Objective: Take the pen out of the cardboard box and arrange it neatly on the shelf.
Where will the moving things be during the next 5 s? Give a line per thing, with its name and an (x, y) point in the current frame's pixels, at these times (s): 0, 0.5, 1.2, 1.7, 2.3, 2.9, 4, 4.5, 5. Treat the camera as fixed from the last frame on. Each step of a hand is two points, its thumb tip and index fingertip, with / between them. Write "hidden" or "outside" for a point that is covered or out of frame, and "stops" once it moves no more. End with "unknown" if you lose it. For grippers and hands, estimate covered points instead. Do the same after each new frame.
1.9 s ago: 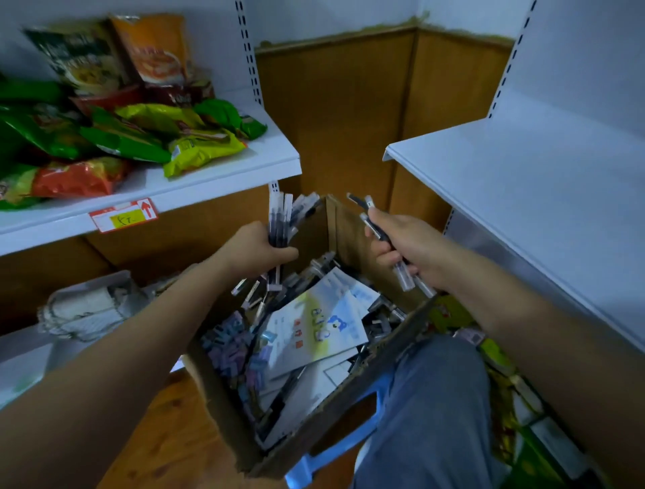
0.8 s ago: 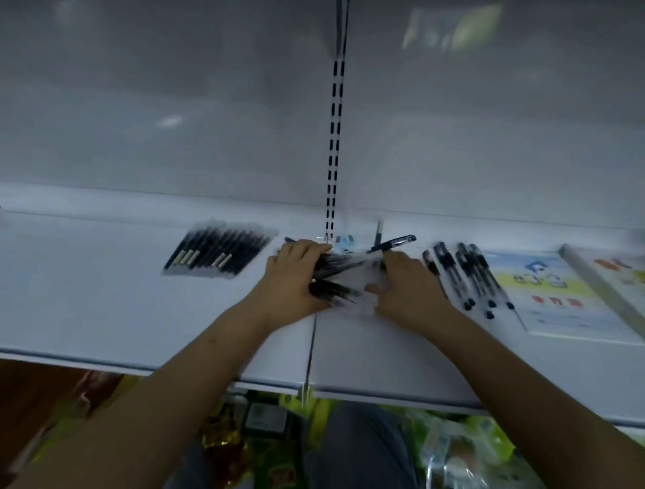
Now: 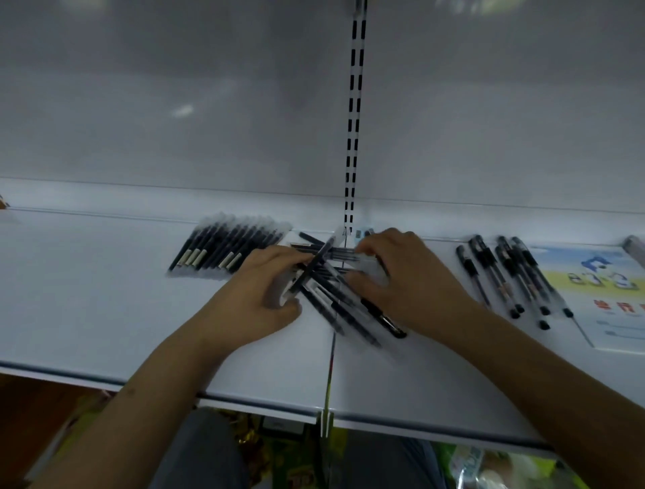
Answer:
large bunch of black pens: (321, 282) (316, 289) (328, 311) (336, 278) (348, 284) (336, 275) (267, 228) (178, 241) (165, 240)
small bunch of black pens: (416, 278) (416, 278) (416, 278) (416, 278) (416, 278) (422, 286) (438, 202) (280, 259) hidden
clear pen with black cap: (371, 308) (341, 284) (391, 238) (423, 252) (521, 235) hidden hidden hidden hidden
row of black pens with frosted caps: (226, 245) (226, 245) (226, 245) (226, 245) (226, 245) (226, 245) (226, 245) (226, 245) (209, 248)
few black pens with frosted caps: hidden (324, 252) (324, 252) (324, 252) (324, 252) (324, 252) (324, 252) (295, 253) (307, 257)
left hand: (299, 302)/(312, 253) (282, 280)/(296, 266) (320, 321)/(334, 301) (336, 293)/(323, 289) (361, 296)/(347, 280) (343, 288)/(338, 270) (296, 216)/(291, 240) (211, 240)/(204, 254) (172, 235)/(155, 213)
right hand: (347, 271)/(355, 259) (352, 281)/(351, 274) (401, 240)/(386, 234) (442, 253)/(432, 249) (517, 202)/(518, 233) (425, 290)/(433, 289) (401, 232)/(395, 230) (317, 261)/(323, 259) (280, 234)/(236, 202)

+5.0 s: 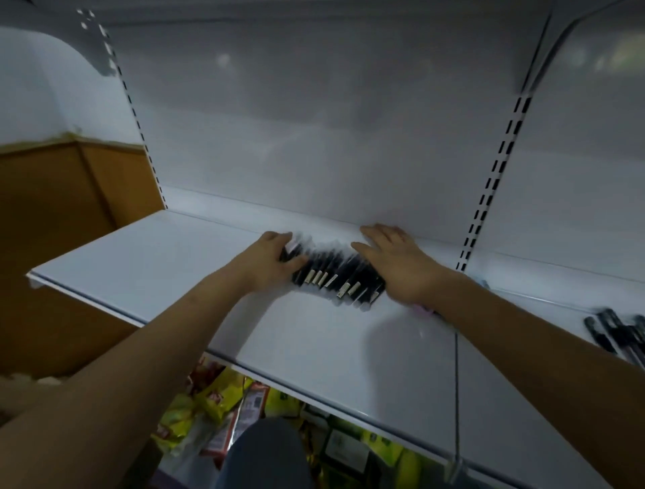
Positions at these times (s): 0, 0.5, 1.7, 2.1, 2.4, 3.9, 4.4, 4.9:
few black pens with frosted caps: (430, 299) (433, 303) (435, 289) (371, 267) hidden hidden hidden hidden
left hand: (304, 255)/(289, 233) (300, 270)/(305, 251) (297, 261)/(302, 257) (302, 252)/(311, 256) (303, 253)/(303, 244) (288, 292)/(294, 256) (307, 283)/(294, 240) (286, 281)/(281, 252)
right hand: (394, 271)/(358, 235) (318, 278)/(346, 240) (452, 302)/(456, 293) (411, 270)/(389, 256) (385, 280)/(369, 239) (331, 291)/(348, 256) (328, 290)/(345, 253) (330, 290)/(350, 252)

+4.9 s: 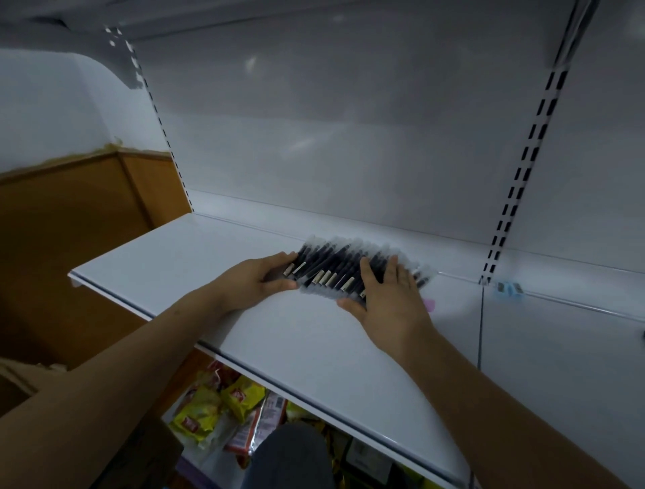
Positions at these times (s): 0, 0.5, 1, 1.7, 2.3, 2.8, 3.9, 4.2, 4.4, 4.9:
pink eraser: (428, 305) (430, 304) (556, 295) (552, 299) (548, 294) (532, 296) stops
left hand: (298, 282)/(295, 252) (300, 266)/(314, 241) (491, 271)/(495, 272) (498, 288)/(503, 281) (504, 296)/(506, 281) (264, 341)/(267, 310) outside outside outside outside
right hand: (341, 292)/(364, 253) (407, 306)/(421, 299) (557, 287)/(548, 297) (541, 299)/(553, 300) (530, 299)/(542, 295) (333, 249)/(345, 219) outside/(69, 425) outside/(62, 445) outside/(66, 467) (4, 456)/outside

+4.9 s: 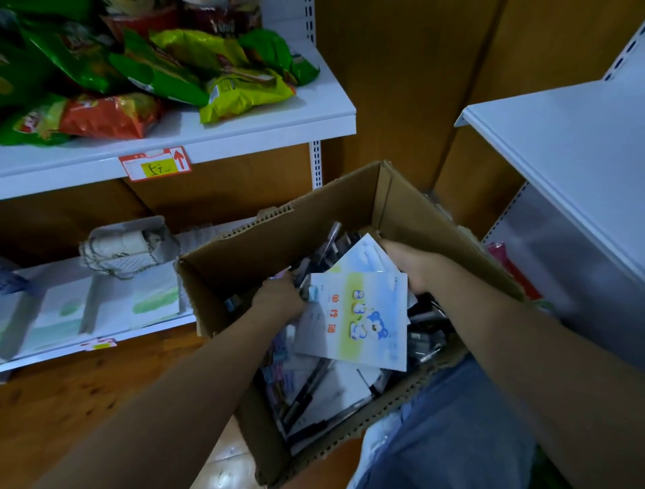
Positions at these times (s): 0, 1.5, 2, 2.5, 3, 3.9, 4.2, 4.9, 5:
cartoon-cover exercise book: (355, 319) (352, 346) (352, 346) hidden hidden hidden hidden hidden hidden
bunch of assorted black pens: hidden (398, 213) outside hidden hidden hidden hidden hidden hidden
black pen with frosted cap: hidden (313, 219) outside hidden hidden hidden hidden hidden hidden
handful of pastel erasers: hidden (323, 272) outside hidden hidden hidden hidden hidden hidden
left hand: (299, 302)/(288, 279) (333, 244)/(330, 252) outside unknown
right hand: (366, 243)/(365, 271) (379, 201)/(372, 209) outside unknown

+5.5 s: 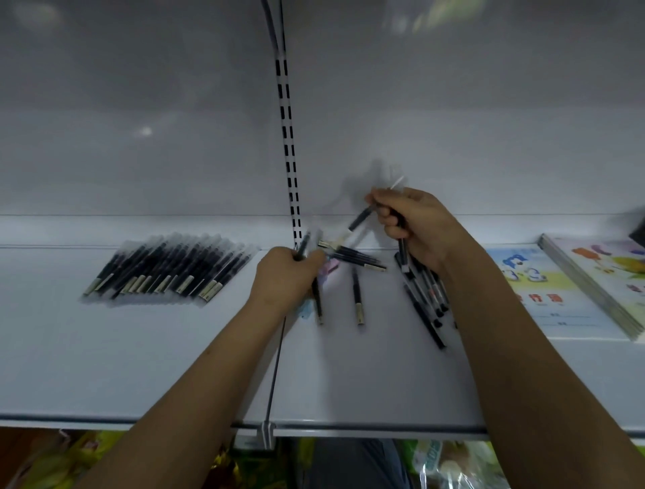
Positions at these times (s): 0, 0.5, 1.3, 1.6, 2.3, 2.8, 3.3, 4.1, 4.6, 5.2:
row of black pens with frosted caps: (167, 269) (167, 269) (167, 269) (167, 269) (167, 269) (167, 269) (167, 269) (167, 269) (167, 269) (145, 267)
bunch of assorted black pens: (353, 256) (347, 254) (404, 222) (419, 209) (422, 208) (412, 256) (363, 233) (194, 220) (238, 227) hidden
black pen with frosted cap: (303, 246) (297, 222) (271, 202) (330, 191) (351, 217) (238, 200) (202, 237) (135, 270) (99, 231) hidden
left hand: (321, 247)/(309, 274) (314, 237)/(302, 251) (300, 207)/(300, 212) (346, 194)/(337, 208) (368, 217)/(351, 237) (259, 194)/(271, 199) (227, 227)/(241, 233) (158, 277)/(187, 280) (89, 260)/(99, 261) (117, 279)/(102, 252)
right hand: (372, 194)/(370, 202) (339, 282)/(366, 272) (389, 220)/(392, 235) (405, 211)/(404, 223) (405, 205)/(408, 222) (389, 265)/(416, 263) (342, 201)/(336, 207) (162, 227)/(177, 242) (229, 234)/(236, 236) (160, 285)/(205, 250)

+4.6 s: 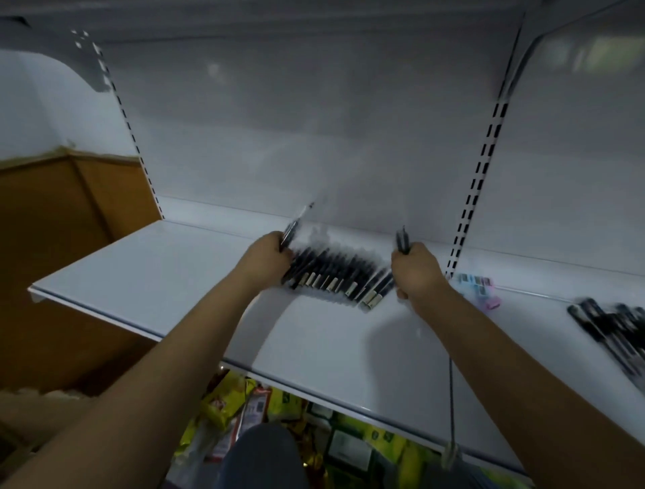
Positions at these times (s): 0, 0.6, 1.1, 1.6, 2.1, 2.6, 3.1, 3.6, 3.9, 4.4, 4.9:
row of black pens with frosted caps: (338, 275) (332, 268) (334, 268) (321, 268) (330, 270) (320, 270) (330, 271) stops
left hand: (281, 252)/(285, 254) (298, 272)/(283, 247) (290, 260)/(286, 240) (298, 286)/(304, 262) (299, 284)/(300, 249) (277, 283)/(283, 250) (298, 286)/(299, 249) (294, 284)/(300, 251) (293, 291)/(308, 250) (302, 292)/(320, 257) (315, 290)/(327, 255)
right hand: (396, 252)/(397, 255) (335, 285)/(364, 262) (314, 290)/(336, 283) (339, 241)/(351, 269) (340, 296)/(357, 261) (343, 294)/(363, 260) (346, 297)/(366, 267) (342, 295)/(368, 262) (343, 299)/(360, 260) (335, 298)/(340, 263) (323, 292)/(337, 264)

